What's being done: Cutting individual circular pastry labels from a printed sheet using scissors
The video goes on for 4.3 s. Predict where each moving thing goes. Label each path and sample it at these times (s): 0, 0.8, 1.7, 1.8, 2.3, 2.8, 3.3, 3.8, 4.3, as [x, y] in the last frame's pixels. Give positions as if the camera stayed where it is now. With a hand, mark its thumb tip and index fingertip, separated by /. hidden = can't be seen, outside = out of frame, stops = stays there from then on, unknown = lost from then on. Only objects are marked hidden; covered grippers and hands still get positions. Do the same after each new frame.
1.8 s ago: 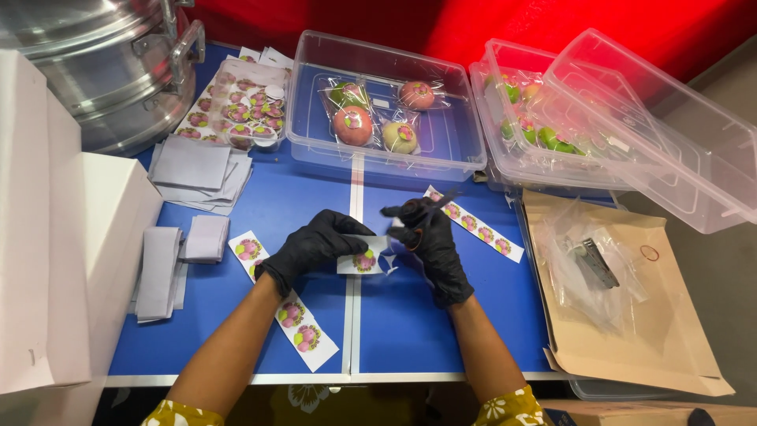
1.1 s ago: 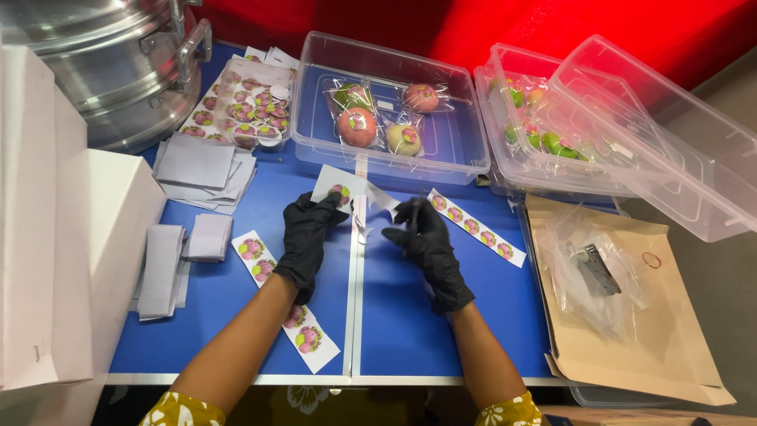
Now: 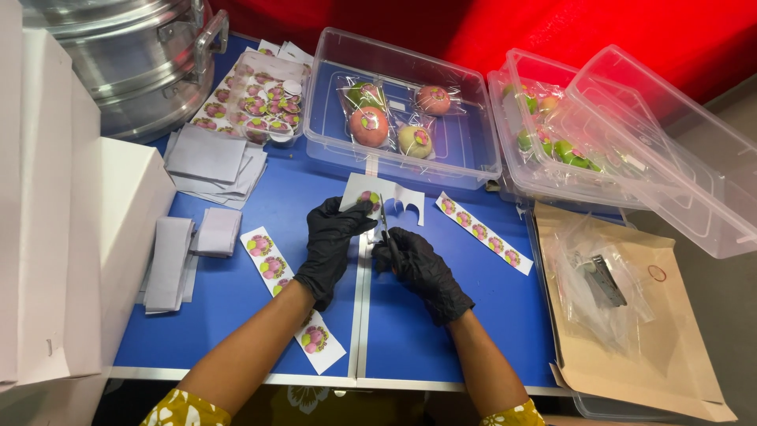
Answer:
scissors: [386, 230] [391, 233] [391, 234] [390, 234] [407, 207] [392, 221] stops
white paper strip with circular cutouts: [388, 199] [393, 203] [394, 211] [394, 211] [394, 177] [385, 192] [386, 193] [389, 193] [395, 200]
single round pastry label: [369, 201] [374, 206] [374, 214] [373, 214] [385, 188] [372, 198] stops
left hand: [377, 202]/[360, 199] [378, 208]/[363, 203] [378, 220]/[365, 210] [378, 222]/[365, 212] [381, 188]/[370, 175] [372, 197]/[363, 198] [374, 200]/[364, 202] [374, 199]/[364, 195] [376, 205]/[368, 191]
right hand: [373, 251]/[375, 241] [384, 252]/[387, 241] [379, 259]/[386, 241] [378, 260]/[384, 242] [389, 228]/[391, 213] [382, 249]/[387, 220] [391, 255]/[395, 220] [391, 251]/[395, 217] [390, 246]/[394, 215]

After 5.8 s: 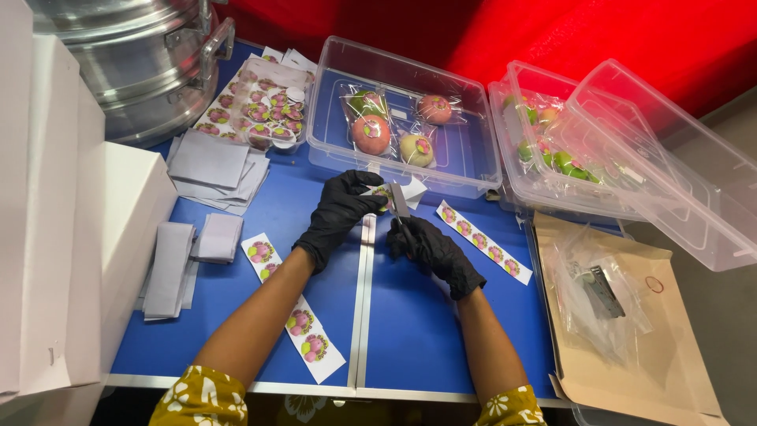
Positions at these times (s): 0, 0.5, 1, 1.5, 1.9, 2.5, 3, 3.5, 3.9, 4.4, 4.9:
white paper strip with circular cutouts: [405, 194] [404, 192] [404, 193] [405, 190] [407, 194] [408, 198] [407, 191] [407, 190] [408, 189] [398, 188] [383, 202]
right hand: [385, 245]/[393, 218] [390, 234]/[399, 213] [380, 244]/[386, 225] [385, 245]/[395, 220] [383, 244]/[390, 223] [396, 233]/[395, 224] [377, 232]/[380, 223] [386, 230]/[388, 216] [387, 230]/[382, 227] [376, 235]/[385, 216] [377, 242]/[386, 218]

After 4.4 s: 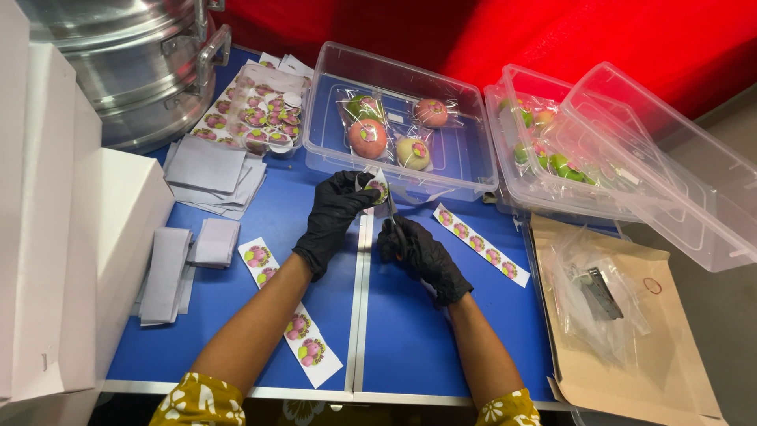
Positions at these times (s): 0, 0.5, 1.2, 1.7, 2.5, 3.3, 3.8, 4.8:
scissors: [393, 219] [393, 222] [391, 226] [390, 225] [392, 223] [394, 222] [397, 212] [414, 198]
white paper strip with circular cutouts: [395, 192] [379, 206] [375, 216] [372, 220] [364, 218] [383, 202] [361, 216] [361, 216]
single round pastry label: [375, 192] [373, 196] [373, 205] [372, 203] [373, 200] [373, 212] [333, 174] [372, 199]
left hand: [381, 195]/[367, 176] [376, 197]/[369, 179] [380, 209]/[371, 188] [375, 199]/[366, 175] [379, 193]/[370, 177] [379, 213]/[373, 192] [331, 146]/[316, 112] [374, 201]/[375, 168]
right hand: [374, 239]/[382, 220] [374, 246]/[384, 221] [378, 253]/[383, 226] [378, 253]/[383, 223] [376, 243]/[385, 221] [382, 242]/[384, 232] [383, 235]/[389, 221] [369, 214]/[388, 198]

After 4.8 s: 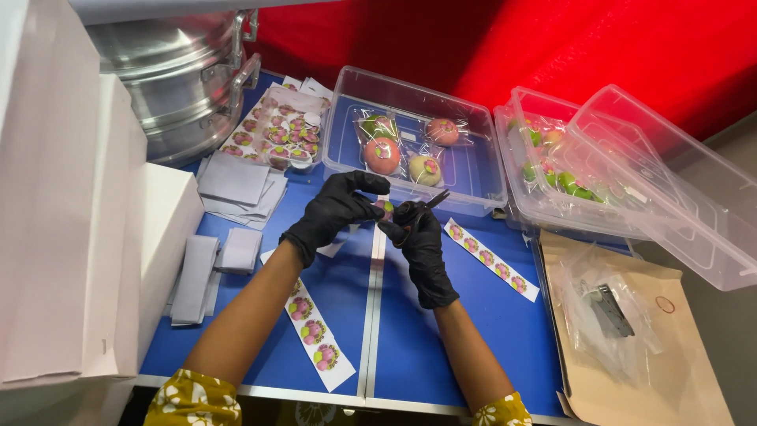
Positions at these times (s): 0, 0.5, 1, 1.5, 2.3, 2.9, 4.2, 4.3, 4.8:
scissors: [423, 209] [397, 201] [451, 203] [416, 193] [446, 216] [444, 220] [438, 225] stops
white paper strip with circular cutouts: [369, 233] [403, 222] [398, 247] [370, 238] [403, 256] [226, 204] [276, 305] stops
single round pastry label: [383, 209] [374, 200] [319, 174] hidden hidden hidden hidden hidden hidden
strip of five large round labels: [307, 321] [307, 321] [307, 321] [307, 321] [307, 321] [307, 321] [316, 324] [329, 311] [370, 276]
left hand: [385, 211]/[387, 180] [378, 201]/[385, 166] [324, 176]/[317, 145] [325, 189]/[323, 159] [352, 264]/[341, 240] [270, 173]/[269, 160] [382, 300]/[376, 284] [393, 299]/[387, 283] [390, 235]/[384, 230]
right hand: [380, 224]/[398, 210] [355, 231]/[366, 203] [406, 228]/[418, 216] [380, 221]/[395, 199] [404, 213]/[422, 200] [404, 223]/[419, 213] [399, 231]/[414, 217] stops

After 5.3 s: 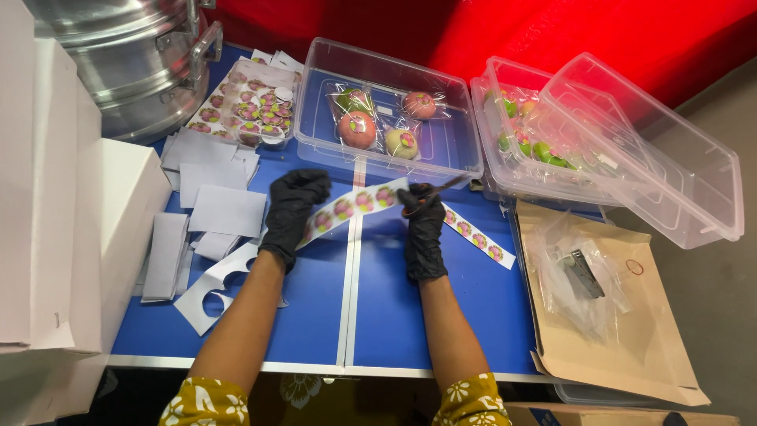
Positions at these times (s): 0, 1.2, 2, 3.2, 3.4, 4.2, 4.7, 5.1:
scissors: [434, 193] [400, 196] [373, 217] [357, 220] [357, 217] [360, 217] [364, 214] [366, 214]
strip of five large round labels: [349, 206] [326, 170] [314, 170] [307, 177] [303, 176] [306, 179] stops
left hand: [329, 186]/[327, 177] [369, 192]/[358, 191] [346, 173]/[336, 171] [345, 176]/[329, 172] [340, 174]/[326, 170] [344, 175]/[338, 180] [360, 185]/[350, 185] [358, 197]/[359, 187]
right hand: [399, 196]/[409, 186] [364, 202]/[379, 193] [359, 231]/[364, 223] [337, 245]/[348, 220] [341, 247]/[350, 222] [342, 243]/[348, 227] [346, 244]/[363, 212] [349, 242]/[356, 222]

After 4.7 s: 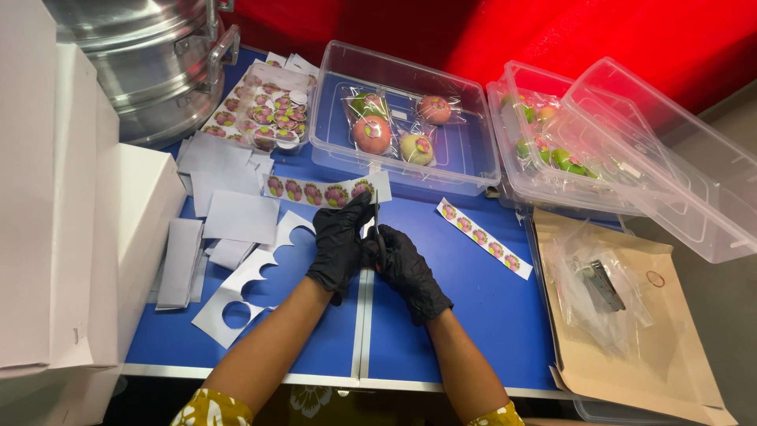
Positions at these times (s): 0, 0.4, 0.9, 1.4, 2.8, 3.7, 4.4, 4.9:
scissors: [377, 225] [379, 225] [382, 224] [388, 222] [394, 223] [394, 228] stops
strip of five large round labels: [325, 193] [327, 193] [331, 193] [335, 192] [344, 174] [348, 179] stops
left hand: [374, 197]/[365, 196] [373, 208]/[374, 198] [386, 197]/[372, 199] [389, 205]/[372, 200] [378, 199]/[368, 189] stops
right hand: [359, 255]/[375, 222] [361, 253]/[369, 232] [367, 242]/[365, 242] [369, 243]/[367, 239] [391, 244]/[395, 216] [384, 251]/[393, 226] [380, 245]/[380, 233] [384, 253]/[393, 239]

